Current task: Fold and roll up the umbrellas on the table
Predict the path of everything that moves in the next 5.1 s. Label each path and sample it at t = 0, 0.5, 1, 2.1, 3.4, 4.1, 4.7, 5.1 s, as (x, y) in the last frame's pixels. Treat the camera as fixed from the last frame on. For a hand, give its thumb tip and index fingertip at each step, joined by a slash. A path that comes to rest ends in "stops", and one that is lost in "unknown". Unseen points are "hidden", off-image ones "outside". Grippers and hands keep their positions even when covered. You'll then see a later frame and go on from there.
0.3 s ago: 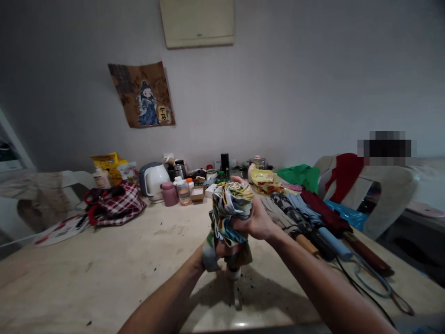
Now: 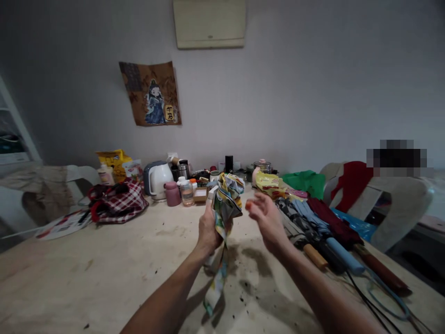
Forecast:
yellow and blue floral folding umbrella: (225, 206) (223, 210) (226, 228) (239, 238) (237, 237) (234, 233) (238, 234) (231, 225)
left hand: (231, 222)/(225, 210) (223, 223)/(212, 206) (239, 229)/(234, 221) (241, 234)/(243, 231) (245, 238)/(244, 223) (244, 241)/(239, 223) (251, 245)/(239, 218) (243, 236)/(229, 212)
right hand: (241, 207)/(248, 198) (226, 226)/(230, 241) (236, 221)/(239, 226) (244, 221)/(241, 217) (252, 219)/(258, 223) (250, 210)/(250, 214) (247, 214)/(252, 212) (244, 221)/(246, 220)

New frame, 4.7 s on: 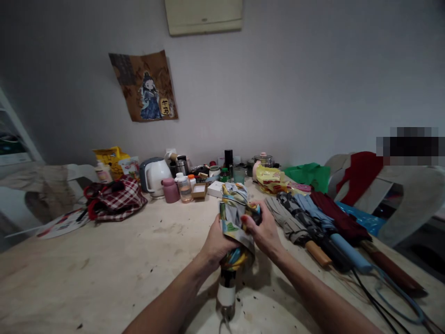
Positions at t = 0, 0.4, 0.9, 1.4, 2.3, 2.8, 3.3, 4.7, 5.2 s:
yellow and blue floral folding umbrella: (235, 232) (228, 222) (231, 226) (242, 241) (241, 219) (250, 225) (249, 218) (227, 208) (233, 208)
left hand: (248, 244)/(236, 214) (240, 234)/(226, 209) (243, 235)/(230, 212) (248, 253)/(249, 222) (247, 253)/(249, 228) (253, 256)/(255, 232) (248, 251)/(235, 210) (231, 232)/(219, 208) (238, 231)/(227, 212)
right hand: (243, 210)/(250, 208) (240, 218)/(243, 217) (236, 218)/(247, 225) (241, 230)/(236, 217) (246, 219)/(244, 207) (252, 217)/(246, 210) unknown

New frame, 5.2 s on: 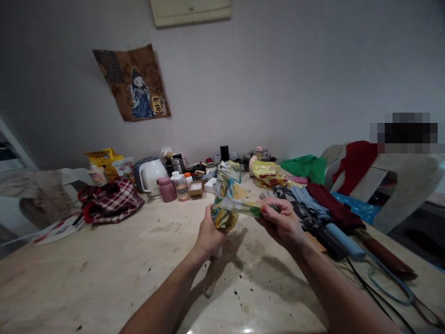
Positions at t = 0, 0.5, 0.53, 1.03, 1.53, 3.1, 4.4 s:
yellow and blue floral folding umbrella: (226, 204) (228, 216) (228, 216) (234, 215) (228, 216) (225, 227) (263, 209)
left hand: (233, 226)/(222, 208) (224, 240)/(240, 237) (224, 241)/(241, 240) (241, 235)/(236, 211) (229, 220)/(215, 194) unknown
right hand: (261, 207)/(263, 216) (243, 212)/(248, 220) (243, 213)/(248, 221) (239, 210)/(243, 219) (230, 223)/(235, 233) (234, 216)/(242, 224) (257, 212)/(260, 206)

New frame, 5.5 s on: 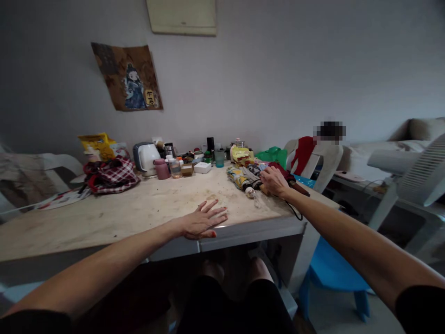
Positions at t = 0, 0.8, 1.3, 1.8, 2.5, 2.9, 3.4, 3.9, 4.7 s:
yellow and blue floral folding umbrella: (241, 180) (241, 180) (241, 180) (241, 180) (239, 177) (222, 156) (222, 174) stops
left hand: (215, 230)/(227, 215) (185, 186)/(188, 189) (187, 188)/(190, 191) (181, 188)/(184, 189) (197, 182)/(200, 185) (220, 157)/(224, 162) (222, 168)/(227, 168) (224, 165)/(223, 166) (219, 165)/(217, 172)
right hand: (260, 177)/(260, 177) (255, 184)/(256, 186) (254, 186)/(256, 188) (249, 188)/(252, 189) (243, 184)/(244, 184) (238, 167)/(233, 167) (233, 178)/(226, 184) (225, 183)/(226, 182) (225, 181)/(229, 177)

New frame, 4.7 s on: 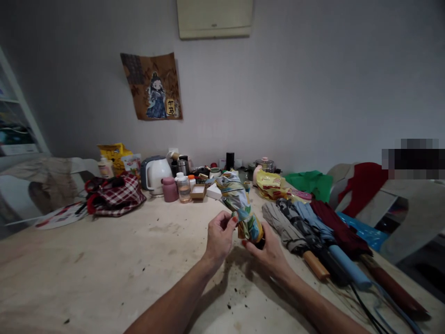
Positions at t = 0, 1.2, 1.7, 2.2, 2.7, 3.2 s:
yellow and blue floral folding umbrella: (241, 211) (242, 214) (241, 216) (240, 215) (242, 214) (267, 208)
left hand: (238, 216)/(234, 224) (241, 217)/(234, 225) (238, 218)/(235, 226) (241, 218)/(235, 224) (239, 218)/(233, 223) (224, 208)/(217, 212)
right hand: (245, 240)/(251, 231) (244, 246)/(245, 234) (245, 245)/(245, 232) (242, 247)/(242, 232) (242, 247)/(244, 237) (281, 242)/(274, 253)

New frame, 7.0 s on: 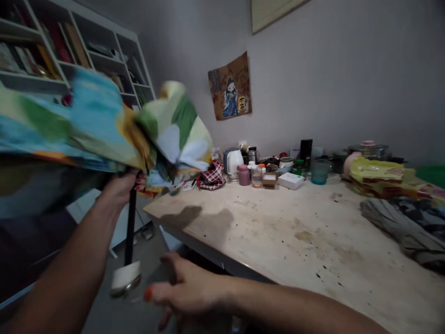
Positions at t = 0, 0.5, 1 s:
right hand: (146, 301)/(155, 263) (329, 235)/(320, 227) outside

